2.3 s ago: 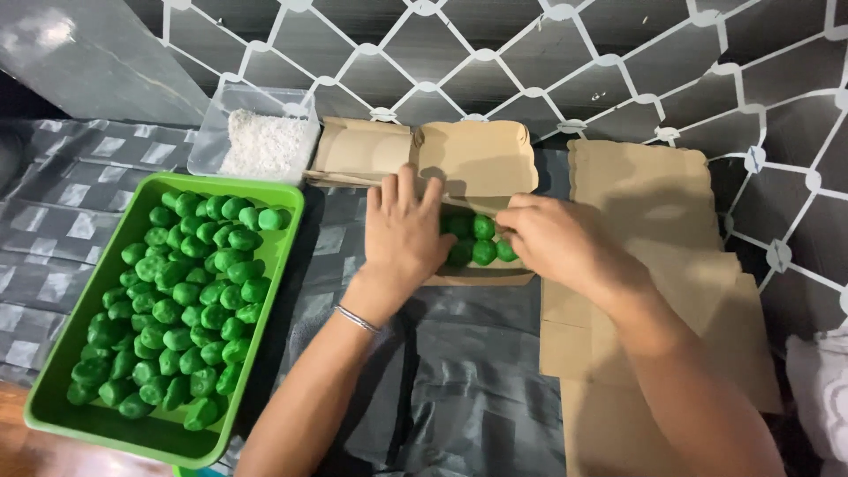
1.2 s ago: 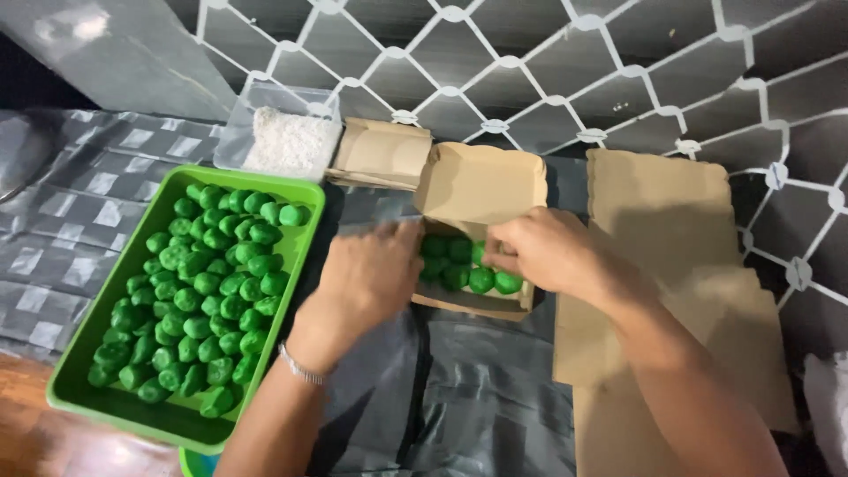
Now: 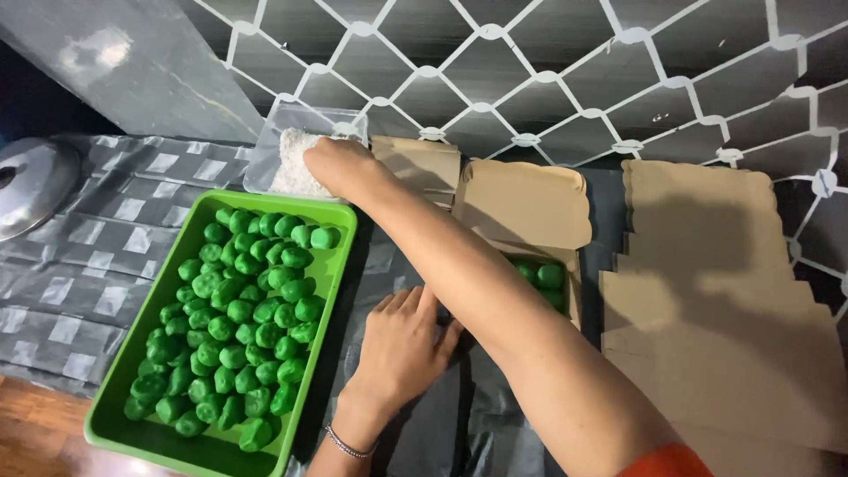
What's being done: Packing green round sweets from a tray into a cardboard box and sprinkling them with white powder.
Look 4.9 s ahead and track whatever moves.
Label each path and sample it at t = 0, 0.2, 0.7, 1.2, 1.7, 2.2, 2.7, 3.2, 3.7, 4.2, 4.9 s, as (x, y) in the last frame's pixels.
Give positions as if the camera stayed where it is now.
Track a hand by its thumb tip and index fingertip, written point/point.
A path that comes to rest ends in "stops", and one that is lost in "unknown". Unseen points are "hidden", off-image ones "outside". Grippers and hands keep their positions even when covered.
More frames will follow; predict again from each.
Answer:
left hand: (459, 319)/(439, 303) (461, 318)/(437, 303) (460, 320)/(444, 278) (460, 321)/(449, 277) (461, 322)/(462, 275) (470, 305)/(441, 269) (461, 314)/(443, 273) (463, 315)/(441, 274) (463, 313)/(437, 269) (466, 314)/(436, 268) (461, 312)/(425, 267)
right hand: (353, 171)/(339, 183) (322, 169)/(328, 172) (339, 171)/(331, 189) (333, 172)/(322, 185) (345, 167)/(339, 163) (484, 285)/(469, 277) (480, 296)/(471, 304) (485, 296)/(489, 310) (484, 307)/(491, 314) (380, 182)/(379, 189) (348, 142)/(344, 156)

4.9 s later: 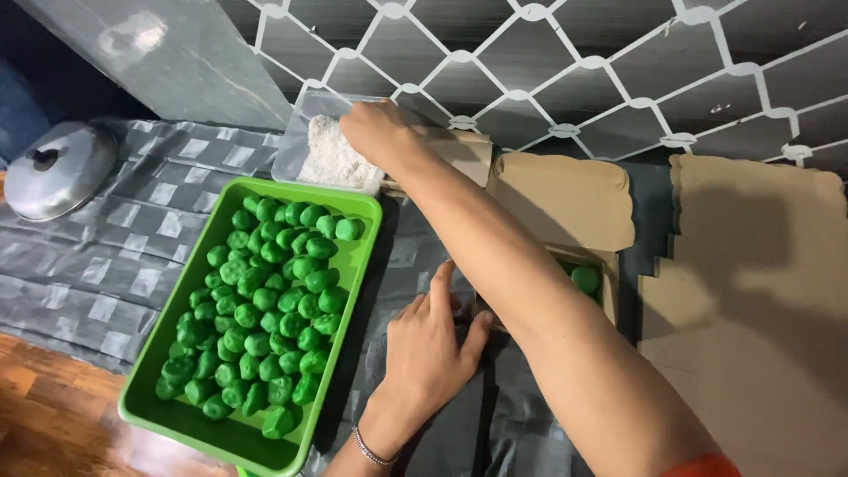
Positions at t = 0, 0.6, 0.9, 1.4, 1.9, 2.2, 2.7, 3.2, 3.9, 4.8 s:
left hand: (486, 314)/(449, 265) (485, 316)/(451, 264) (485, 317)/(451, 266) (488, 315)/(452, 266) (486, 317)/(466, 266) (488, 318)/(467, 265) (492, 317)/(465, 265) (490, 317)/(470, 264) (502, 323)/(486, 274) (499, 318)/(473, 277)
right hand: (373, 131)/(368, 145) (378, 137)/(374, 155) (353, 150)/(347, 149) (376, 138)/(369, 124) (545, 298)/(529, 288) (545, 322)/(558, 334) (560, 310)/(569, 330) (546, 318)/(563, 323) (555, 327)/(558, 328) (367, 154)/(363, 158)

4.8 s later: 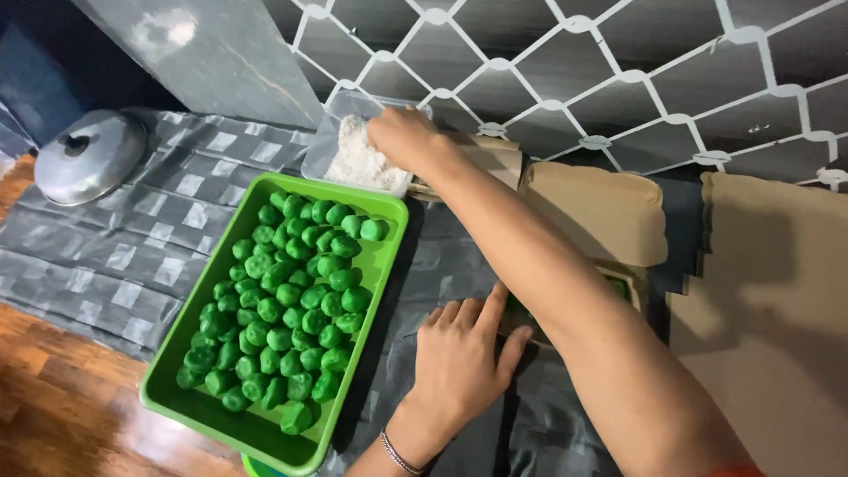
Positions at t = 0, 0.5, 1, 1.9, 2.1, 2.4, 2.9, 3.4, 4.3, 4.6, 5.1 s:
left hand: (527, 327)/(501, 284) (527, 330)/(502, 283) (527, 329)/(504, 280) (530, 331)/(509, 281) (528, 331)/(510, 282) (527, 333)/(511, 282) (527, 334)/(510, 282) (525, 334)/(510, 283) (522, 330)/(515, 282) (505, 320)/(510, 278) (500, 324)/(500, 291)
right hand: (395, 155)/(391, 159) (380, 150)/(377, 154) (394, 142)/(390, 133) (593, 342)/(626, 350) (611, 340)/(614, 361) (612, 336)/(628, 355) (580, 331)/(567, 339) (544, 324)/(543, 329) (550, 326)/(556, 334) (565, 324)/(547, 334) (576, 324)/(559, 332)

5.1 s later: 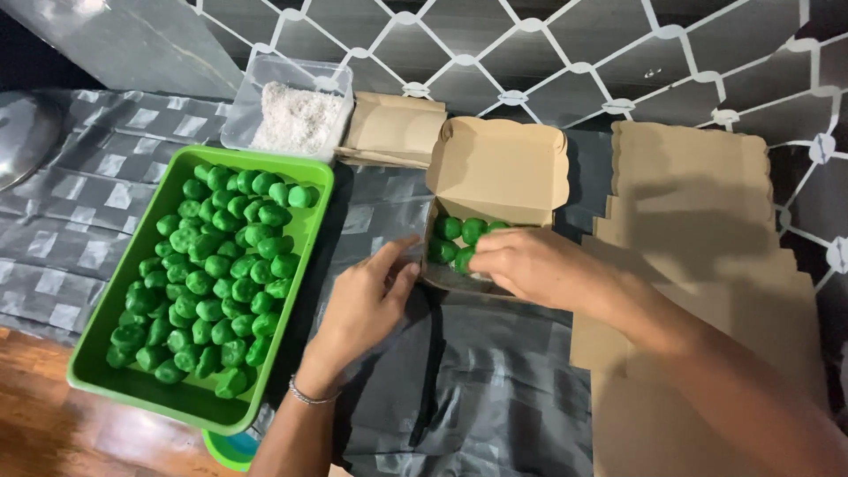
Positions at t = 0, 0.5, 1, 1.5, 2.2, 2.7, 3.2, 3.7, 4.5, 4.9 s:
left hand: (413, 269)/(415, 239) (356, 352)/(364, 302) (359, 354)/(365, 306) (337, 370)/(366, 308) (340, 367)/(367, 310) (338, 370)/(367, 307) (332, 368)/(365, 308) (355, 333)/(367, 285) (441, 166)/(451, 140) (429, 196)/(447, 174)
right hand: (488, 266)/(475, 275) (389, 363)/(369, 345) (395, 409)/(367, 355) (416, 416)/(389, 403) (415, 430)/(383, 376) (397, 440)/(398, 423) (401, 435)/(412, 436) (490, 407)/(451, 379) (581, 200)/(591, 172) (583, 208)/(588, 196)

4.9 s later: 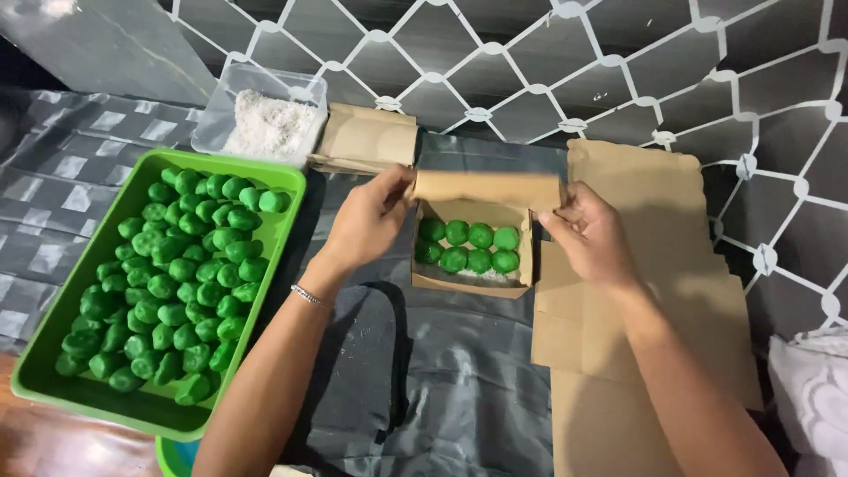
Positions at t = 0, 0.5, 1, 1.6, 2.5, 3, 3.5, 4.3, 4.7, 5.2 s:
brown cardboard box with hinged lid: (473, 238) (473, 245) (467, 245) (473, 245) (476, 241) (474, 241) (472, 239) (474, 238) (482, 228) (373, 167)
left hand: (402, 202)/(419, 182) (393, 257)/(429, 223) (412, 278)/(426, 233) (410, 274)/(427, 233) (430, 278)/(433, 234) (449, 288)/(434, 232) (461, 313)/(437, 224) (452, 244)/(415, 196) (462, 245)/(422, 189) (320, 187)/(288, 164)
right hand: (543, 215)/(548, 204) (547, 239)/(539, 229) (481, 278)/(470, 261) (510, 272)/(503, 260) (529, 283)/(519, 271) (520, 302)/(514, 266) (484, 301)/(521, 222) (508, 233)/(527, 197) (521, 225)/(540, 182) (528, 223)/(531, 186)

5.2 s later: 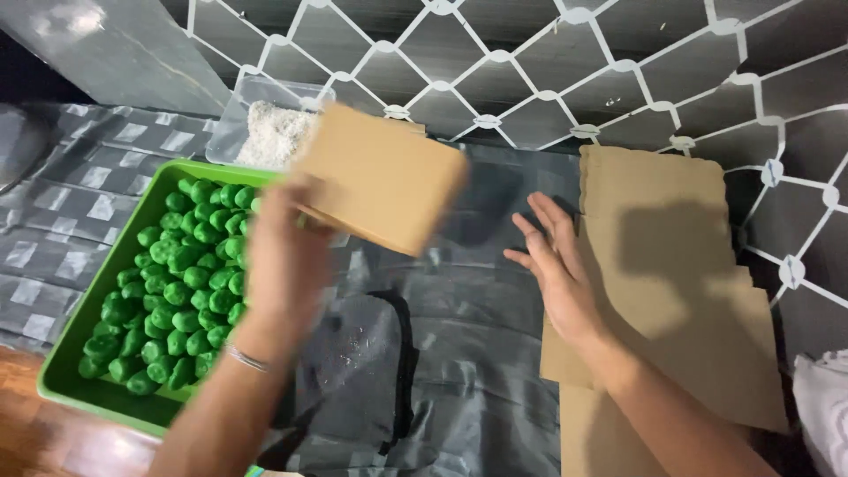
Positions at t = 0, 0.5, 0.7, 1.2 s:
brown cardboard box with hinged lid: (378, 178) (110, 89) (127, 112) (146, 127)
left hand: (323, 200)/(293, 176) (51, 95)/(59, 99) (76, 112)/(83, 123) (144, 114)/(125, 125)
right hand: (532, 235)/(537, 197) (516, 235)/(514, 209) (508, 235)/(502, 216) (496, 239)/(493, 220)

